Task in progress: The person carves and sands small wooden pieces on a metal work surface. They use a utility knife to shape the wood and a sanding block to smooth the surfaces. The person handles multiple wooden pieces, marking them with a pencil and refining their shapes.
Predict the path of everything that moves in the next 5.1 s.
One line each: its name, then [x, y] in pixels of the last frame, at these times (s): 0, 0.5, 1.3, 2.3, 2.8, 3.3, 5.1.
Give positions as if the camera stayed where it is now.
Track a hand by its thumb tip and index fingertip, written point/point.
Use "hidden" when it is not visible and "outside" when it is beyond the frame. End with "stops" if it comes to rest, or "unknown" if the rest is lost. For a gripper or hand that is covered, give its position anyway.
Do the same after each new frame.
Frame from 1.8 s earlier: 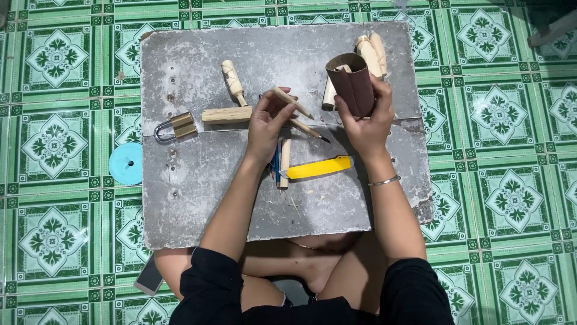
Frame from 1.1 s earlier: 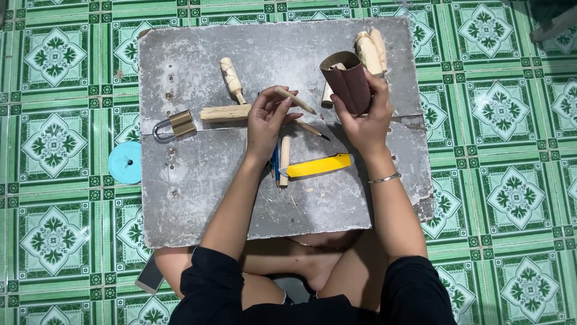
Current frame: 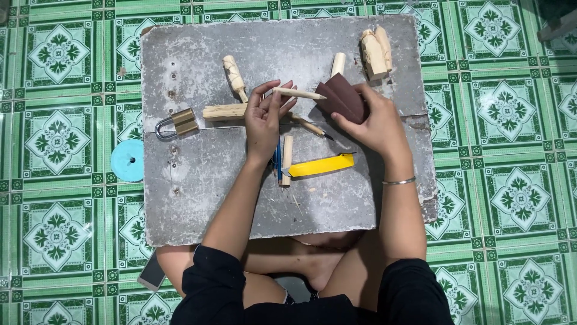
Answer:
brown curled sandpaper: [341, 98] [327, 109] [320, 91] stops
thin pointed wooden stick: [298, 93] [253, 76] [263, 80] [260, 82] [259, 82] [261, 81] [316, 84]
blue pencil with black end: hidden [272, 140] [272, 140] [269, 146] [272, 140] [329, 128] hidden
yellow utility knife: [322, 165] [322, 165] [322, 165] [325, 176] stops
short wooden dowel: [287, 160] [287, 160] [287, 160] [294, 179] [297, 177] [300, 171] [300, 171]
left hand: [276, 94]/[280, 83] [237, 93]/[232, 83] [244, 94]/[246, 82] [238, 93]/[240, 80] [238, 92]/[239, 80] [241, 92]/[241, 81] [293, 92]/[296, 84]
right hand: [330, 119]/[345, 94] [327, 131]/[335, 94] [280, 151]/[276, 151] [294, 161]/[281, 156] [291, 163]/[285, 159] [341, 127]/[333, 127] unknown

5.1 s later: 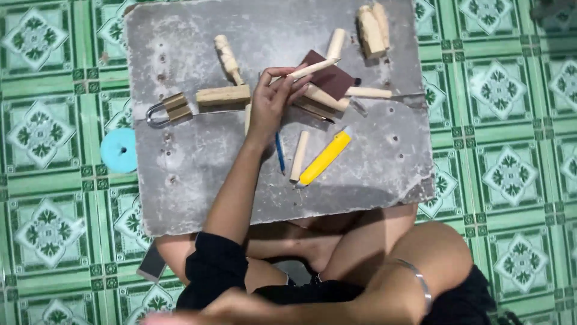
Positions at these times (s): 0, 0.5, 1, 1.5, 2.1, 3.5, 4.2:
thin pointed wooden stick: [314, 69] [314, 80] [317, 90] stops
blue pencil with black end: hidden [377, 73] [363, 111] [375, 107] [371, 108] stops
left hand: [290, 78]/[293, 70] [293, 84]/[305, 70] [302, 94]/[313, 82] [307, 98]/[315, 86] [306, 97]/[314, 85] stops

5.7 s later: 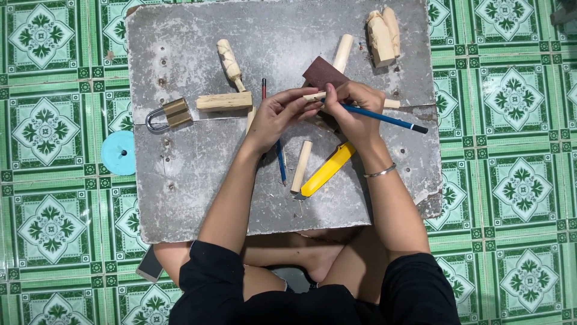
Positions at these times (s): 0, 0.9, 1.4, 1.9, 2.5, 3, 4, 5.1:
right hand: [326, 84]/[335, 106] [328, 85]/[336, 106] [329, 85]/[337, 108] [329, 86]/[336, 108] [339, 82]/[343, 107] [335, 83]/[342, 109] stops

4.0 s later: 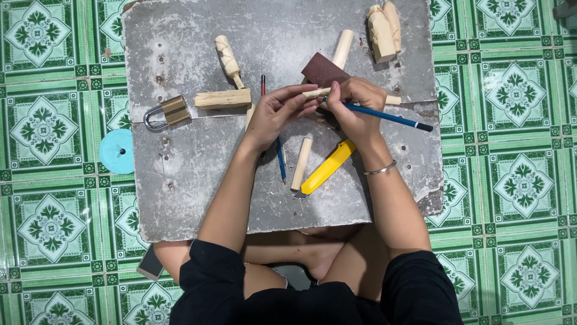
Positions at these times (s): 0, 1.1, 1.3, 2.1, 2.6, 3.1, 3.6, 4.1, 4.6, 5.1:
right hand: [332, 80]/[337, 105] [333, 79]/[338, 104] [336, 79]/[339, 103] [338, 78]/[345, 106] [335, 79]/[341, 106] [342, 76]/[347, 104] stops

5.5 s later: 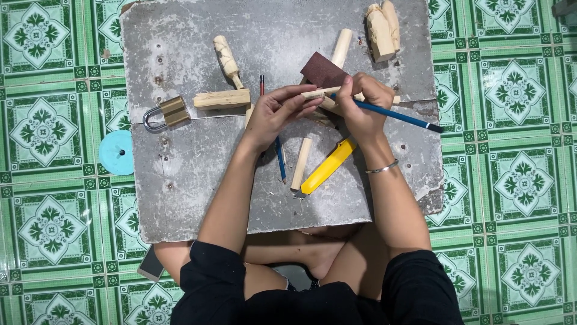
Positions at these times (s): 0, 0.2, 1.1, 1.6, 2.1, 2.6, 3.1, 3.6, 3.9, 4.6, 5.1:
thin pointed wooden stick: [321, 91] [321, 91] [329, 87] [325, 84] [290, 72] [273, 69] [274, 76] [271, 80] [274, 84] [267, 83] [267, 83]
blue pencil with black end: [386, 112] [386, 111] [396, 109] [387, 104] [382, 106] [377, 109] [366, 93] [424, 26] [395, 32] [358, 58] [362, 58]
flat tapered wooden piece: [248, 116] [248, 116] [248, 116] [248, 116] [248, 116] [248, 116] [248, 116] [248, 116] [248, 116] [248, 116] [260, 127]
left hand: [304, 96]/[315, 86] [303, 97]/[314, 85] [300, 95]/[310, 82] [294, 93]/[302, 80] [261, 74]/[265, 63] [250, 74]/[250, 61] [253, 75]/[253, 58] [250, 75]/[245, 50] [260, 77]/[252, 54] [161, 87]/[157, 63] [258, 131]/[239, 124]
right hand: [346, 75]/[350, 104] [345, 75]/[351, 105] [396, 69]/[368, 70] [386, 62]/[355, 72] [381, 58]/[379, 58] [375, 59]/[368, 60] [364, 58]/[371, 43] [388, 52]/[378, 54] [388, 66]/[392, 66] [375, 82]/[380, 77] [376, 82]/[380, 81]

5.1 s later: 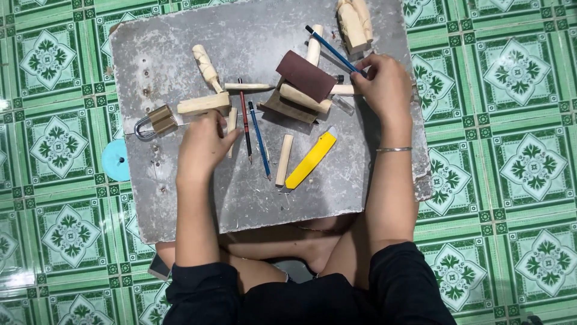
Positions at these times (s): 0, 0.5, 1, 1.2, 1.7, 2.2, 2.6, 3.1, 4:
blue pencil with black end: [336, 52] [353, 84] [307, 91] [307, 91] [356, 107] [340, 110] [339, 109] [339, 110] [337, 116]
flat tapered wooden piece: [232, 129] [257, 108] [261, 106] [262, 93] [282, 97] [279, 107] stops
left hand: [241, 133]/[223, 127] [253, 109]/[263, 99] [261, 110]/[265, 95] [262, 103]/[260, 80] [286, 111]/[285, 88] [289, 115]/[292, 88] stops
right hand: [353, 74]/[357, 73] [324, 57]/[329, 60] [286, 126]/[284, 47] [293, 119]/[284, 51] [327, 70]/[330, 55] [279, 96]/[293, 114] stops

